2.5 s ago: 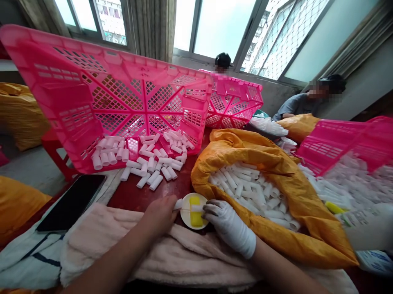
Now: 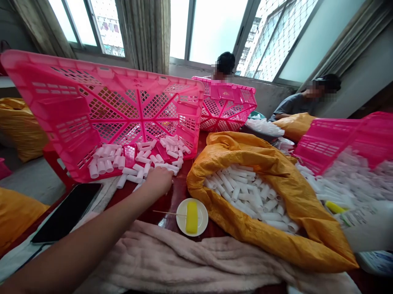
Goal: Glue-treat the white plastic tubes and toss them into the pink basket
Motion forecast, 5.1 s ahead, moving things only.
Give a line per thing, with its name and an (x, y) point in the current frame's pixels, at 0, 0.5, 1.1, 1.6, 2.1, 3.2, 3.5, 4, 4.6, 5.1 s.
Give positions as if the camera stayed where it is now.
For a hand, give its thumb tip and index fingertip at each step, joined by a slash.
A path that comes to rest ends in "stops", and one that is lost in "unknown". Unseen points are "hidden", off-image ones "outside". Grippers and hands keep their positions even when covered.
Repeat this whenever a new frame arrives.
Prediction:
white plastic cap: hidden (169, 179) (175, 210) (173, 211) stops
white plastic tube: hidden hidden (220, 180) (205, 203) (207, 207) (198, 201) (192, 204) (192, 204) (194, 205) (193, 208)
left hand: (172, 182)/(171, 180) (166, 185)/(171, 175) (173, 215)/(172, 215) (176, 216)/(173, 216) (175, 215)/(173, 215) (174, 215)/(170, 217) (175, 215)/(170, 217) (174, 216)/(171, 217) (173, 216)/(171, 216) (171, 217)/(170, 217)

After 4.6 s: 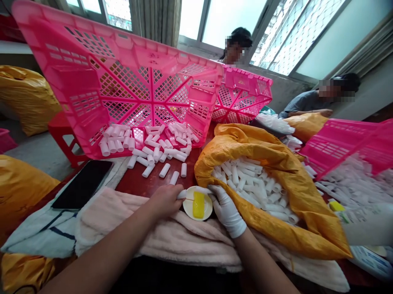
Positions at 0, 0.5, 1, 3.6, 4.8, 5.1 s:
white plastic cap: (184, 170) (184, 170) (184, 170) (179, 193) (183, 192) (183, 192)
left hand: (183, 198)/(180, 198) (180, 199)/(179, 199) (184, 195)/(186, 191) (177, 197)/(177, 197) (179, 195)/(180, 196) (180, 195)/(181, 195)

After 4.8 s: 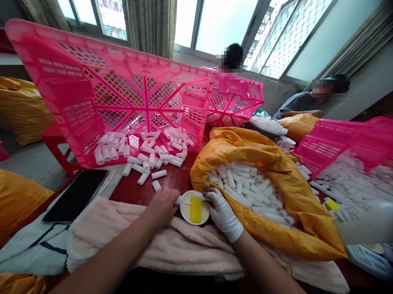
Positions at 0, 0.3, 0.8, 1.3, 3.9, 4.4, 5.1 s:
white plastic cap: (157, 185) (157, 185) (157, 185) (157, 185) (177, 200) stops
right hand: (207, 198)/(201, 196) (207, 201)/(202, 199) (207, 202)/(202, 196) (211, 197)/(211, 191) unknown

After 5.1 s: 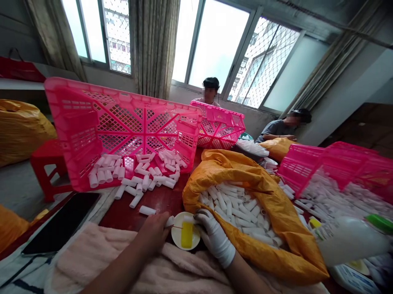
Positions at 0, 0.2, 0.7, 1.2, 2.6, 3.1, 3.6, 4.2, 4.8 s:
white plastic cap: (147, 211) (147, 211) (147, 211) (147, 211) (147, 211) (164, 207) (169, 222) stops
white plastic tube: hidden hidden hidden hidden hidden hidden (224, 192) (190, 220) (191, 232)
left hand: (169, 224)/(169, 223) (170, 224)/(169, 223) (170, 225)/(169, 225) (170, 226)/(170, 226) (177, 240)/(185, 233) (160, 212)/(156, 213) (170, 225)/(165, 228) stops
right hand: (199, 223)/(191, 218) (199, 224)/(192, 220) (200, 226)/(193, 220) (200, 225)/(194, 221) (246, 270)/(242, 258) (297, 272)/(282, 257) (219, 194)/(218, 195) (199, 224)/(192, 220) (200, 238)/(193, 230)

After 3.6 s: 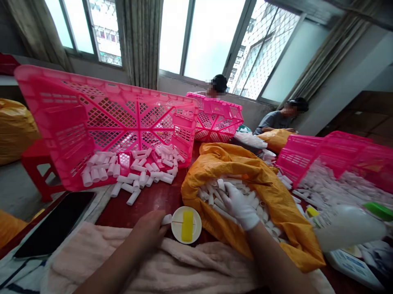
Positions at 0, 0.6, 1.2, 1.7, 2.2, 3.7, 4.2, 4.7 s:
white plastic cap: (166, 219) (167, 217) (168, 218) (167, 217) (178, 227) hidden hidden hidden
white plastic tube: (222, 185) (189, 215) (190, 227) (184, 240) (190, 222) hidden hidden hidden
white plastic cap: hidden hidden hidden hidden hidden (157, 199) (166, 215) (168, 213)
white plastic tube: hidden hidden hidden hidden hidden hidden (228, 194) (188, 216)
left hand: (168, 221)/(164, 224) (168, 220)/(164, 222) (168, 220)/(164, 222) (168, 220)/(164, 221) (183, 231)/(182, 224) (157, 205)/(159, 200) (168, 218)/(166, 218) (170, 219)/(168, 215)
right hand: (217, 188)/(216, 188) (198, 218)/(190, 214) (199, 232)/(192, 224) (194, 244)/(189, 246) (202, 223)/(197, 218) (239, 207)/(236, 203) (229, 193)/(229, 193) (197, 218)/(189, 215)

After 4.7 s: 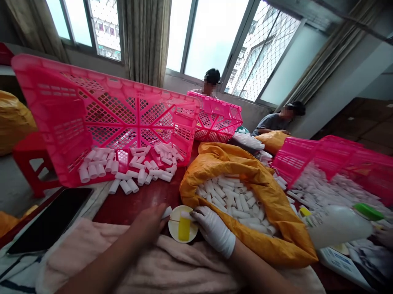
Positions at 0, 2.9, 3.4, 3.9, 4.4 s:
white plastic cap: (114, 186) (114, 185) (166, 215) stops
left hand: (169, 218)/(167, 214) (113, 192)/(114, 191) (163, 221)/(162, 221) (166, 217)/(163, 219) (168, 218)/(163, 219)
right hand: (195, 218)/(188, 214) (278, 244)/(273, 237) unknown

